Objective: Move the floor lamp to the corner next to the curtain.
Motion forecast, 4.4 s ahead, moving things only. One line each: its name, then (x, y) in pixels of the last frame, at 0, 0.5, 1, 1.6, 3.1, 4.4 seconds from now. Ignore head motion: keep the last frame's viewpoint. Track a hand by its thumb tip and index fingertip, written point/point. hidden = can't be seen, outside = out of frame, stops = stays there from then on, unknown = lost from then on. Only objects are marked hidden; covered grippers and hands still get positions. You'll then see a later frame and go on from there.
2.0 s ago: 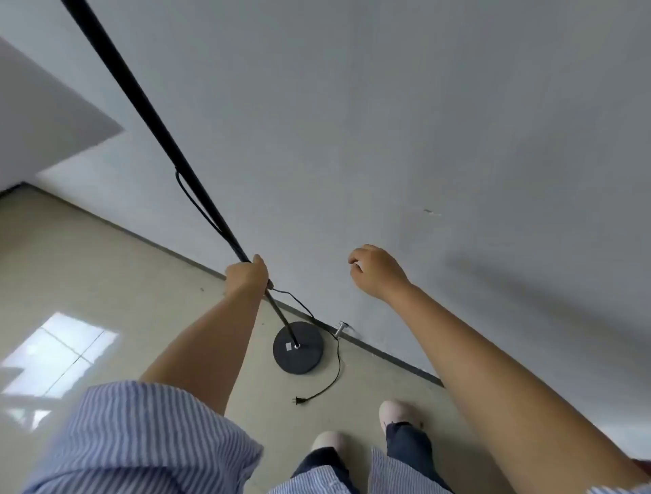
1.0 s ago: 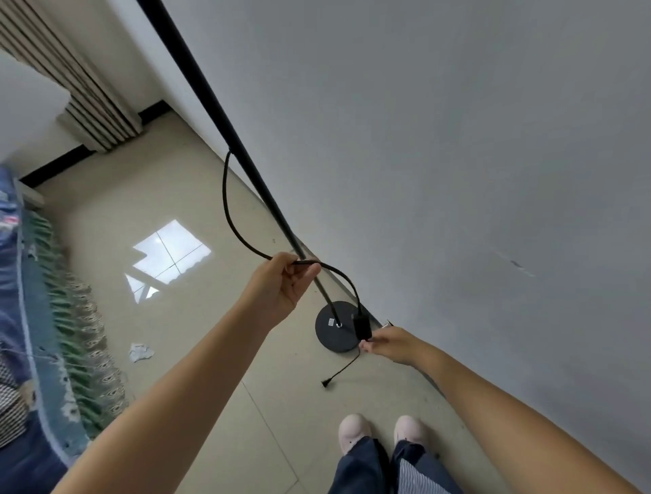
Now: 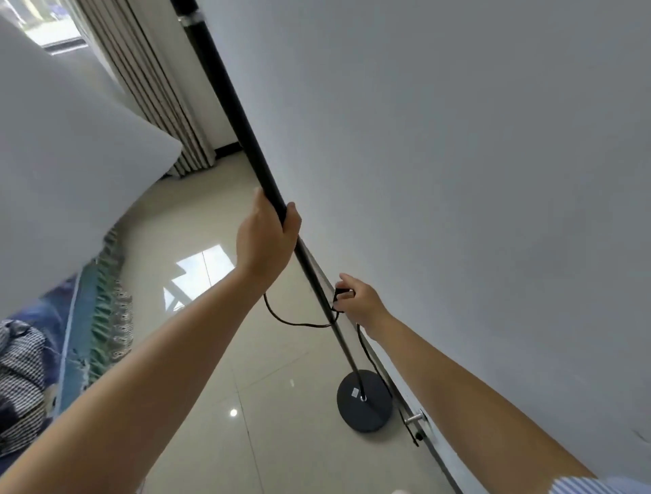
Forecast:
black floor lamp with white shade: (273, 194) (163, 224) (64, 193) (43, 136) (79, 57) (149, 33)
black power cord with switch: (344, 300) (249, 325) (157, 284) (126, 200) (115, 93) (164, 62)
left hand: (285, 198)/(272, 199) (148, 212)/(141, 212) (35, 171)/(35, 171) (22, 120)/(20, 122) (69, 47)/(67, 48) (140, 14)/(136, 11)
right hand: (336, 306)/(337, 281) (226, 300)/(234, 306) (139, 257)/(136, 261) (105, 186)/(104, 189) (110, 88)/(107, 86) (159, 54)/(161, 58)

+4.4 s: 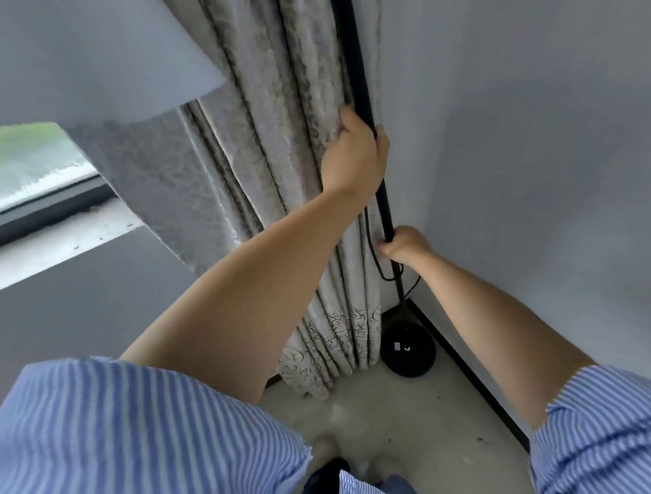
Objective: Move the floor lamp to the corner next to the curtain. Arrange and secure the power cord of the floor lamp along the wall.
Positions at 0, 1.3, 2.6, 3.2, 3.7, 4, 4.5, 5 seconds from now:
black floor lamp with white shade: (379, 194) (459, 159) stops
black power cord with switch: (397, 275) (530, 477) outside (597, 381) (509, 317) (493, 318) (494, 314) (502, 317)
left hand: (374, 124)/(342, 106) (389, 373)/(396, 340) outside (529, 359)/(518, 360) (492, 299)/(492, 301) (479, 301)/(480, 304) (467, 295)/(472, 302) (475, 296)/(484, 301)
right hand: (371, 237)/(379, 252) (553, 492)/outside unknown

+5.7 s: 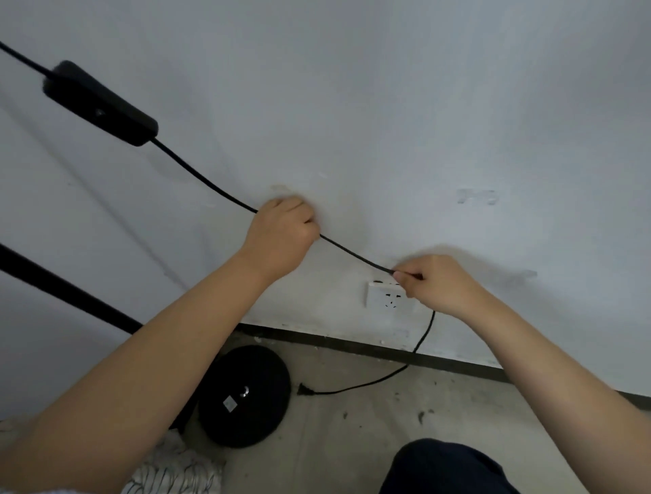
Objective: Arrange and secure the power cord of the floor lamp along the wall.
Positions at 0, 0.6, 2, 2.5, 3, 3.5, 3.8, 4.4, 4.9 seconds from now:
black power cord with switch: (341, 247) (345, 220) (409, 207) (403, 206) (403, 205) (390, 197) (399, 191) (437, 164) (492, 298)
left hand: (288, 253)/(296, 254) (443, 205)/(426, 203) (534, 225)/(507, 253) (525, 252)/(511, 267) (521, 240)/(514, 258) (395, 251)/(432, 235) (350, 259)/(381, 233) (368, 319)/(379, 312) (373, 346)/(375, 353)
right hand: (395, 269)/(405, 288) (525, 210)/(514, 218) (556, 303)/(549, 296) (540, 308)/(535, 311) (542, 312)/(541, 316) (511, 310)/(503, 313) (483, 322)/(476, 322) (416, 349)/(412, 351) (413, 332)/(411, 333)

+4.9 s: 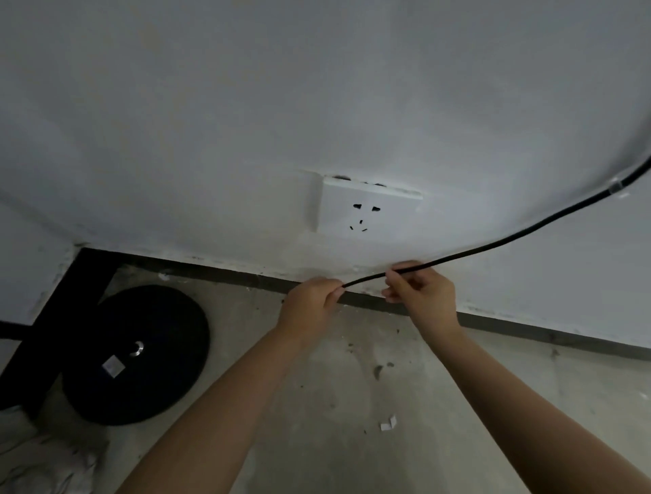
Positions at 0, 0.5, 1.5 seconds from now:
black power cord with switch: (509, 239) (498, 251) (555, 225)
left hand: (336, 290)/(338, 299) (356, 279)/(351, 287) (377, 261)/(395, 252)
right hand: (392, 277)/(389, 277) (399, 277)/(400, 281) (426, 292)/(421, 304)

